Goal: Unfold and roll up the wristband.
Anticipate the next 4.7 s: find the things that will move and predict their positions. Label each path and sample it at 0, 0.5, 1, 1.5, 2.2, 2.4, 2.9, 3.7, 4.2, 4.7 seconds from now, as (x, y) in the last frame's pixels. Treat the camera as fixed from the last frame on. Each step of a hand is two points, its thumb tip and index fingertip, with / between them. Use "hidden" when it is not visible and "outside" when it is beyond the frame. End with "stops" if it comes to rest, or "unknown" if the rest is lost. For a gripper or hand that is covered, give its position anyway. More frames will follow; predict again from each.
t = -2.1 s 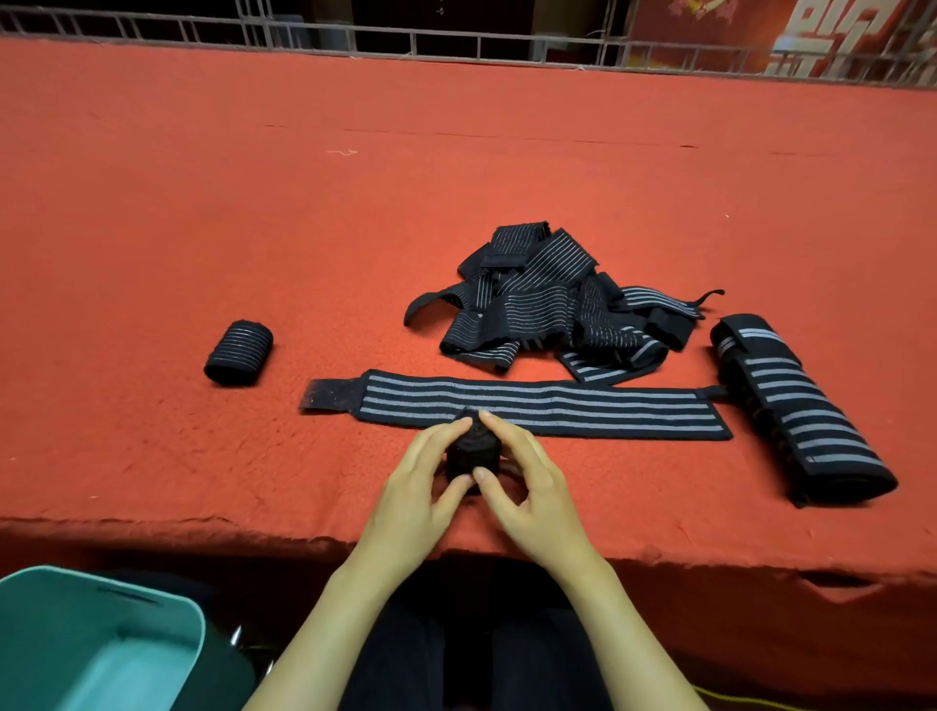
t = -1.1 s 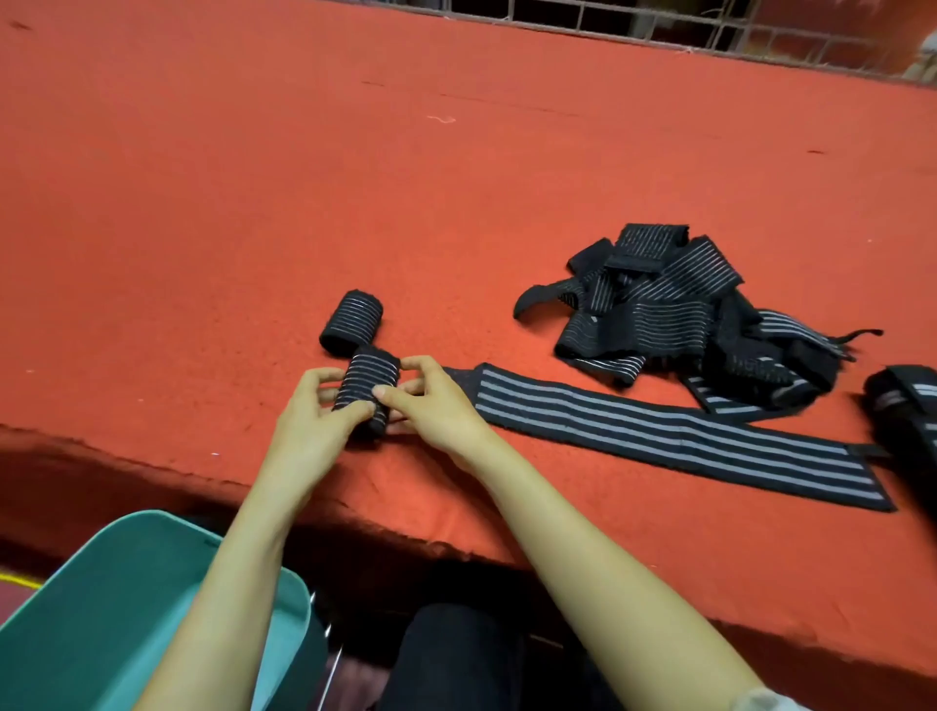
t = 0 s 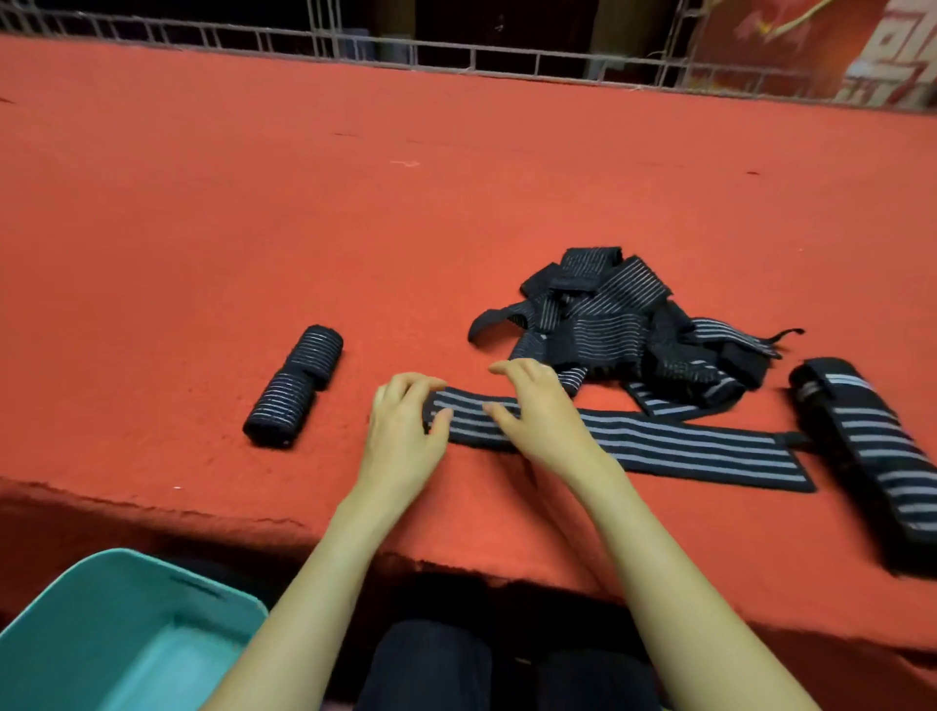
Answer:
black pinstriped wristband: hidden hidden (676, 320) (702, 292) (676, 343) (659, 370) (645, 342) (661, 389) (649, 404) (695, 471)
left hand: (444, 414)/(443, 392) (605, 369)/(596, 335) (621, 345)/(615, 316) (638, 351)/(623, 341) (640, 315)/(651, 315) (646, 315)/(659, 313) (622, 326)/(627, 329) (632, 291)/(633, 292) (613, 287)/(613, 250) (687, 444)/(690, 454)
right hand: (485, 403)/(490, 367) (660, 390)/(669, 355) (671, 348)/(679, 351) (750, 349)/(737, 348) (679, 391)/(687, 403) (690, 302)/(700, 284) (693, 241)/(685, 241) (682, 361)/(663, 348) (666, 438)/(660, 430) (753, 480)/(737, 471)

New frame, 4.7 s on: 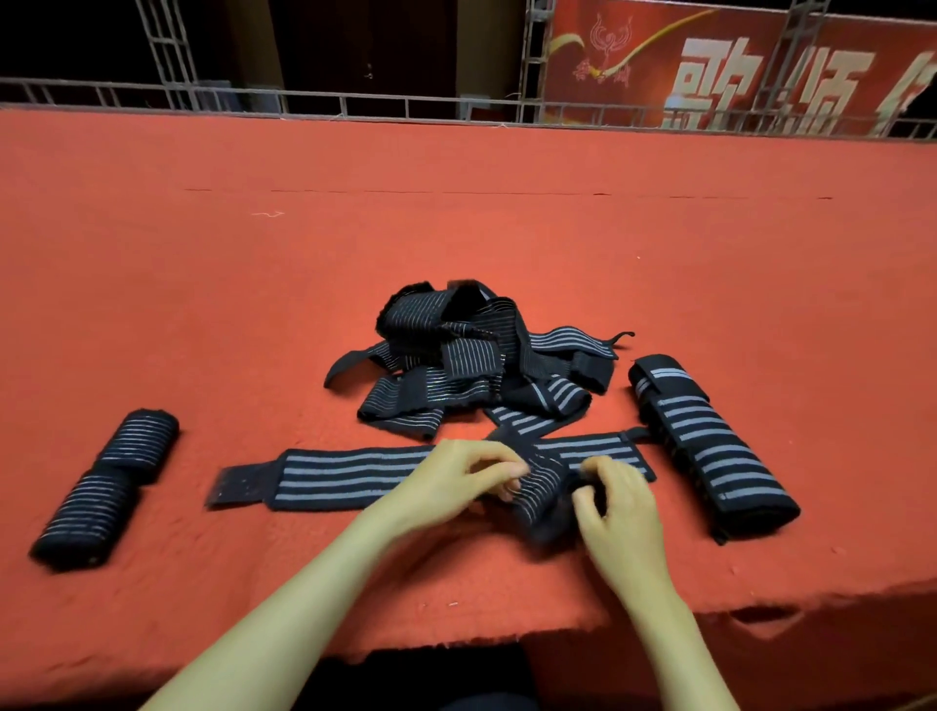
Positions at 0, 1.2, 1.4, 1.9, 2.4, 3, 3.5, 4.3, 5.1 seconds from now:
black pinstriped wristband: (536, 491) (456, 503) (464, 499) (494, 524) (440, 486) (415, 545) (425, 546) stops
black pinstriped wristband with velcro patch: hidden hidden hidden hidden hidden hidden hidden (415, 323) (422, 298)
left hand: (522, 468)/(527, 476) (415, 477)/(430, 459) (443, 493)/(421, 439) (490, 516)/(492, 471) (300, 444)/(308, 433) (237, 552)/(249, 534) (300, 566)/(296, 557) (401, 495)/(395, 480) (437, 327)/(424, 316)
right hand: (586, 488)/(576, 481) (475, 515)/(489, 492) (471, 524)/(490, 482) (504, 520)/(496, 488) (566, 454)/(563, 442) (596, 546)/(571, 530) (619, 533)/(599, 517) (457, 501)/(457, 483) (450, 326)/(455, 306)

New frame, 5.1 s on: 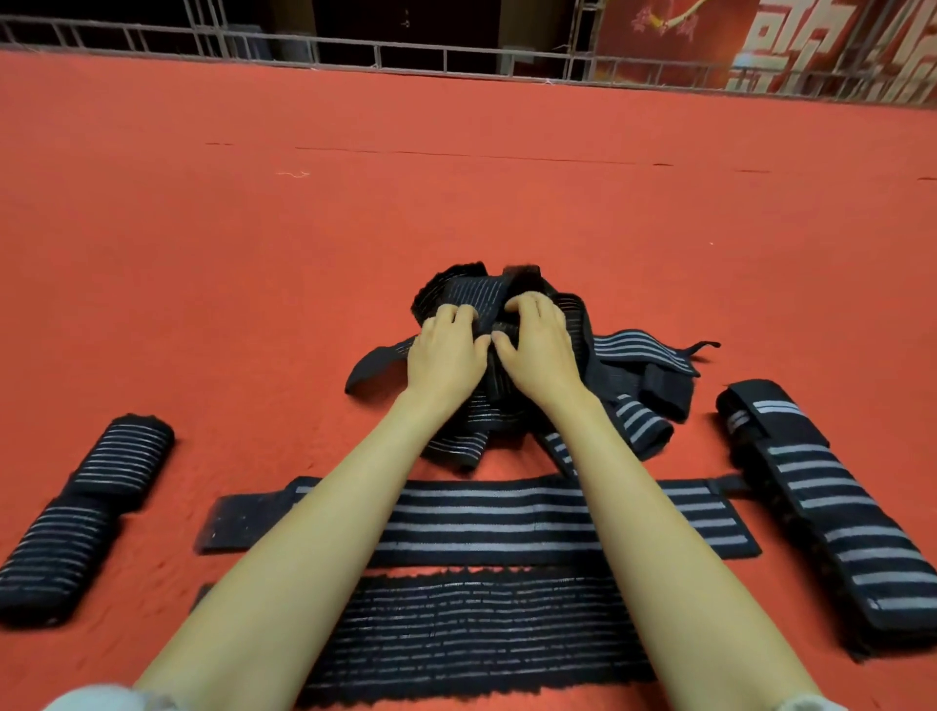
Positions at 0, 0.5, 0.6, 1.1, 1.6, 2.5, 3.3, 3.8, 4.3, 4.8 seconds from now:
black pinstriped wristband with velcro patch: (471, 298) (495, 323) (494, 334) (468, 394) (436, 409) (459, 368) (374, 389) (448, 385) (447, 342) (424, 411)
left hand: (485, 332)/(469, 314) (501, 353)/(491, 322) (487, 355)/(487, 334) (421, 423)/(434, 407) (421, 446)/(444, 419) (459, 383)/(444, 370) (364, 384)/(369, 390) (421, 394)/(414, 364) (388, 339)/(389, 337) (391, 422)/(394, 411)
right hand: (501, 331)/(507, 304) (526, 351)/(517, 343) (523, 355)/(513, 350) (546, 373)/(541, 370) (503, 393)/(493, 365) (526, 359)/(540, 370) (566, 360)/(541, 326) (524, 375)/(518, 366) (565, 366)/(560, 363) (476, 416)/(467, 350)

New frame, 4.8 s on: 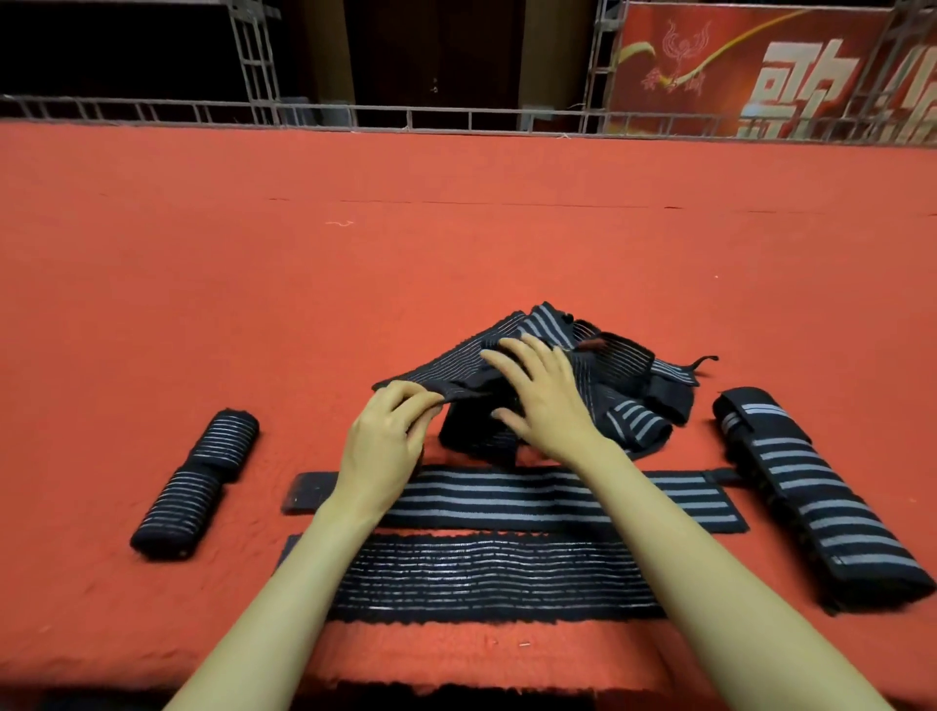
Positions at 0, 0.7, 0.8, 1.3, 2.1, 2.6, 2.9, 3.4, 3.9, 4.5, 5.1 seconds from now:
black pinstriped wristband with velcro patch: (466, 387) (436, 406) (438, 400) (430, 460) (504, 459) (472, 498) (461, 552) (460, 571) (453, 575) (424, 570) (418, 570)
left hand: (438, 404)/(439, 398) (411, 415)/(417, 413) (395, 418)/(405, 416) (402, 395)/(410, 386) (390, 455)/(377, 430) (336, 499)/(339, 497) (302, 523)/(308, 531) (303, 577)/(304, 562) (294, 570)/(285, 548) (276, 571)/(278, 547) (290, 576)/(270, 574)
right hand: (501, 412)/(495, 357) (454, 390)/(462, 392) (487, 347)/(492, 353) (498, 363)/(504, 355) (635, 437)/(623, 423) (634, 500)/(624, 490) (608, 562)/(607, 555) (614, 600)/(610, 593) (439, 611)/(448, 552) (408, 618)/(405, 554) (408, 610)/(408, 560)

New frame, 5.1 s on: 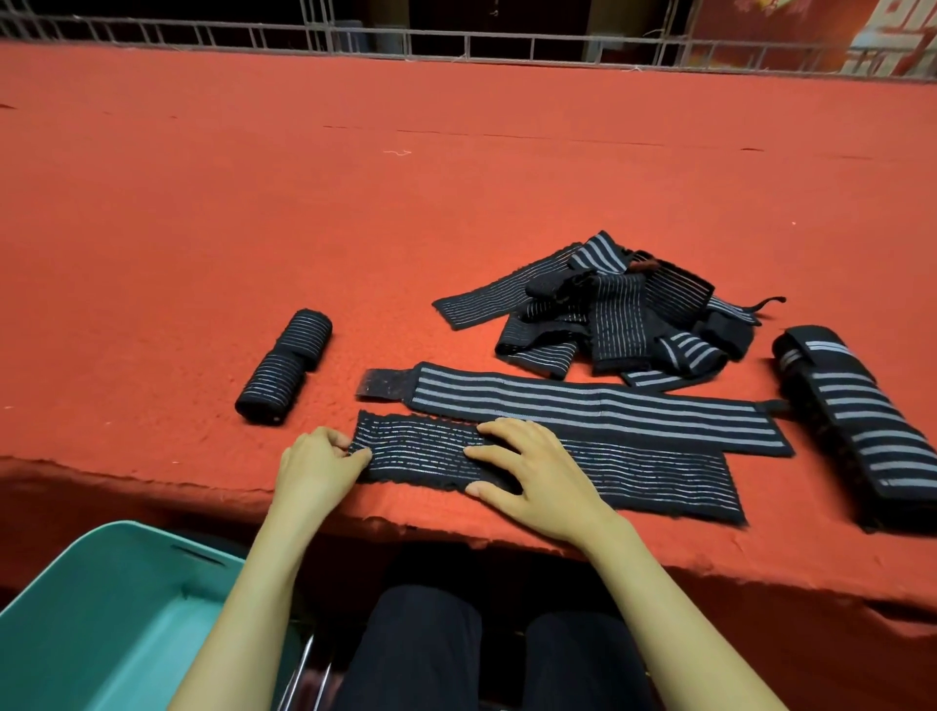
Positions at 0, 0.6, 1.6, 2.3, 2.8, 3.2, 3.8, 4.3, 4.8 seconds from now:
black pinstriped wristband: hidden (460, 483) (484, 482) (458, 471) (485, 472) (482, 471) (432, 453) (469, 463) (468, 459)
black pinstriped wristband with velcro patch: (476, 454) (474, 455) (498, 459) (479, 456) (493, 457) (496, 460) (469, 464) (497, 470) (498, 468)
left hand: (366, 448)/(348, 444) (385, 442)/(389, 440) (420, 449)/(418, 435) (432, 450)/(418, 433) (471, 452)/(462, 436) (475, 464)/(461, 433) (432, 460)/(423, 429) (482, 450)/(478, 455) (476, 465)/(454, 437)
right hand: (469, 481)/(467, 446) (475, 484)/(465, 447) (508, 489)/(493, 452) (477, 466)/(478, 437) (504, 492)/(505, 464) (507, 486)/(513, 465) (485, 496)/(491, 468) (518, 504)/(523, 476) (532, 503)/(540, 478)

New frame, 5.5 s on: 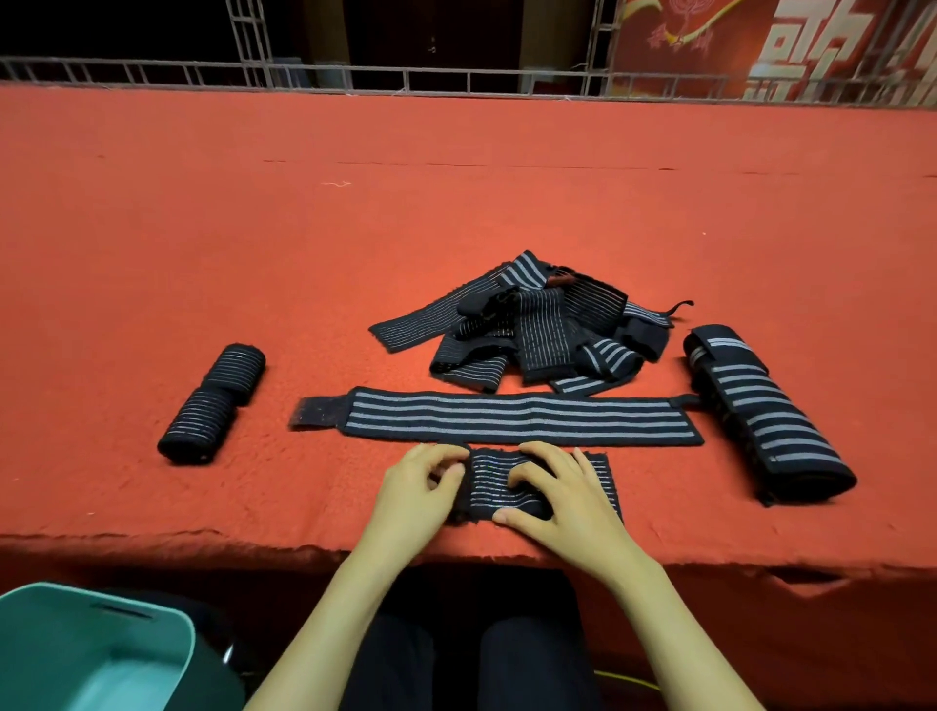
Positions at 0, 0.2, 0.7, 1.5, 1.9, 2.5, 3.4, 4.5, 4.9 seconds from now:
black pinstriped wristband: (460, 484) (453, 479) (459, 474) (430, 472) (435, 478) (444, 469) (508, 474) (511, 462) (472, 451)
black pinstriped wristband with velcro patch: (480, 484) (472, 481) (478, 480) (442, 475) (454, 479) (463, 476) (508, 474) (511, 462) (472, 451)
left hand: (458, 470)/(472, 456) (457, 485)/(445, 450) (468, 478)/(446, 447) (458, 488)/(431, 460) (431, 475)/(445, 458) (457, 483)/(431, 449) (510, 469)/(486, 439) (501, 474)/(506, 429) (464, 463)/(458, 418)
right hand: (498, 515)/(508, 488) (498, 514)/(509, 488) (496, 514)/(503, 483) (454, 511)/(457, 474) (486, 497)/(499, 475) (521, 466)/(540, 445) (532, 459)/(534, 436) (521, 479)/(533, 426) (476, 469)/(490, 417)

